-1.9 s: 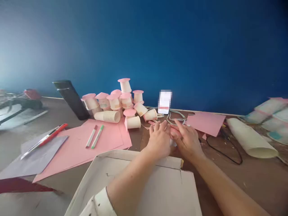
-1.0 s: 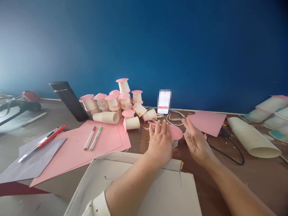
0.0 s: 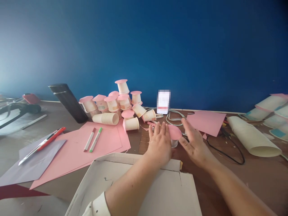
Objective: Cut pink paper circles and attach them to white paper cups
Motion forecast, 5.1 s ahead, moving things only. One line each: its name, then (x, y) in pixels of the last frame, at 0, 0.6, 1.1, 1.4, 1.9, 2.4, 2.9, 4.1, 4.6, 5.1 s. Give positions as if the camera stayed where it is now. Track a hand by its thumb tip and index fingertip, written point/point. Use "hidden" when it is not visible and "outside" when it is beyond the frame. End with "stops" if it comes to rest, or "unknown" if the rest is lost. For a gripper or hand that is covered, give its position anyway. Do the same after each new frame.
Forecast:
left hand: (174, 147)/(168, 125) (174, 133)/(164, 121) (174, 134)/(163, 122) unknown
right hand: (180, 137)/(184, 119) (180, 133)/(184, 122) (177, 134)/(182, 123) (177, 134)/(181, 123) (182, 135)/(182, 122) (174, 141)/(175, 125) (173, 141)/(176, 125) (191, 129)/(191, 117) (186, 130)/(185, 119) (180, 134)/(178, 119)

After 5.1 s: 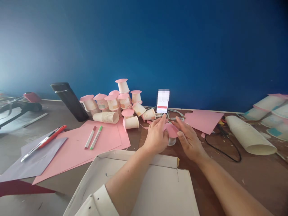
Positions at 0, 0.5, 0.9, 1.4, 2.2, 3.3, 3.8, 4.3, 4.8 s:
left hand: (165, 131)/(166, 114) (166, 131)/(168, 117) (168, 130)/(167, 118) (169, 131)/(168, 119) (165, 126)/(160, 119) (168, 129)/(170, 119) stops
right hand: (178, 132)/(177, 117) (175, 132)/(177, 117) (173, 133)/(176, 117) (173, 134)/(175, 119) (173, 133)/(177, 120) (171, 134)/(175, 119) (170, 134)/(175, 119) stops

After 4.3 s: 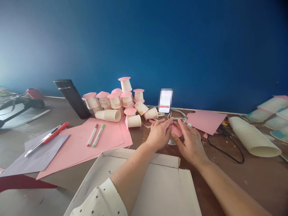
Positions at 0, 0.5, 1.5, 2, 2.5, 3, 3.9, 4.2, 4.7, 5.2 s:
left hand: (170, 128)/(174, 118) (170, 128)/(173, 119) (170, 128)/(174, 120) (157, 120)/(158, 115) (164, 128)/(168, 115) (168, 129)/(171, 118) (173, 129)/(165, 119) (175, 132)/(166, 120) (175, 130)/(165, 120) (177, 143)/(170, 128)
right hand: (172, 134)/(178, 119) (172, 134)/(179, 118) (172, 134)/(178, 119) (193, 127)/(196, 114) (178, 131)/(178, 117) (176, 131)/(177, 118) (179, 131)/(184, 118) (177, 132)/(182, 120) (176, 132)/(181, 121) (191, 125)/(192, 119)

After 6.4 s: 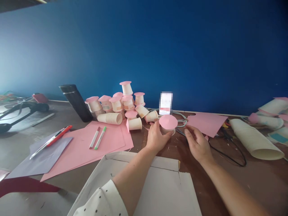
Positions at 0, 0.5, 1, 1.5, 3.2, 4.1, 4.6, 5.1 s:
white paper cup with pink circle top: (168, 125) (162, 119) (127, 88) (126, 88) (112, 92) (115, 93) stops
left hand: (173, 132)/(163, 121) (168, 125)/(157, 117) (133, 91)/(125, 91) (130, 94)/(121, 93) (116, 96)/(108, 96) (120, 112)/(115, 107) (113, 93)/(103, 91) (122, 92)/(109, 89)
right hand: (186, 130)/(184, 127) (181, 133)/(179, 127) (178, 135)/(176, 129) (178, 136)/(175, 131) (177, 137)/(174, 133) stops

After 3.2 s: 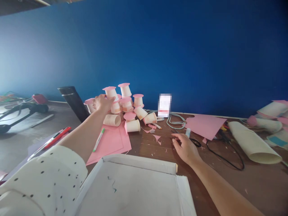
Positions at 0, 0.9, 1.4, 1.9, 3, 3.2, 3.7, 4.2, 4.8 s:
white paper cup with pink circle top: (111, 94) (113, 95) (113, 95) (115, 94) (139, 85) (139, 86) (138, 87) (138, 89) (137, 90)
left hand: (115, 97)/(107, 98) (118, 114)/(114, 109) (112, 95)/(102, 93) (121, 94)/(108, 91) (141, 87)/(131, 80) (141, 89)/(131, 82) (141, 90)/(130, 83) (141, 90)/(129, 84) (152, 101)/(151, 94)

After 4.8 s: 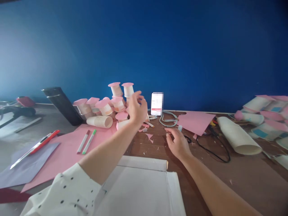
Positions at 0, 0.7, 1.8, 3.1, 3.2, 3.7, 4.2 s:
pink paper sheet with cut edges: (196, 122) (196, 122) (202, 120) (174, 138) (174, 138) (175, 141) (171, 143)
left hand: (142, 100)/(141, 93) (154, 134)/(157, 132) (157, 139)/(160, 138) (153, 140)/(151, 134) (153, 140)/(151, 134) (153, 146)/(151, 137) (155, 138)/(147, 138)
right hand: (169, 134)/(165, 129) (168, 136)/(164, 133) (215, 121)/(223, 116) (173, 143)/(171, 131) (174, 142)/(172, 131) (202, 134)/(202, 133) unknown

